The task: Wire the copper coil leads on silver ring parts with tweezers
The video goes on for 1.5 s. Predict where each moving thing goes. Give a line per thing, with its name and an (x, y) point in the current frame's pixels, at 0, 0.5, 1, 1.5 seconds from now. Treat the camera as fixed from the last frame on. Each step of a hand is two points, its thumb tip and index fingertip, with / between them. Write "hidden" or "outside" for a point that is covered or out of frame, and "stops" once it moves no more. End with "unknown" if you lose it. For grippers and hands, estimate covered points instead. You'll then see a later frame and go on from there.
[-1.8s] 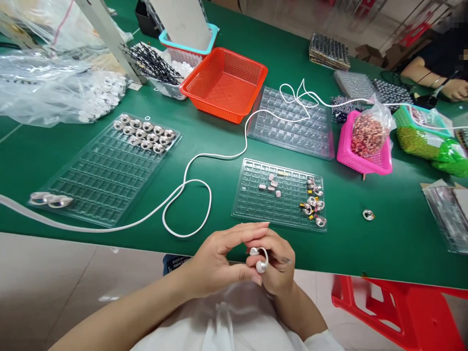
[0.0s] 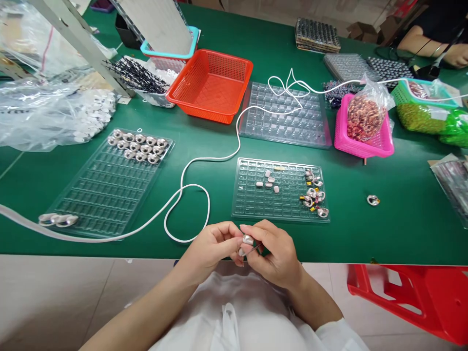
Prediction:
metal tweezers: (258, 250) (254, 268) (253, 278) hidden
left hand: (250, 240)/(242, 245) (245, 249)/(250, 232) (249, 250)/(254, 234) (240, 260)/(249, 233)
right hand: (247, 245)/(239, 230) (246, 249)/(242, 235) (246, 254)/(239, 239) (244, 255)/(236, 238)

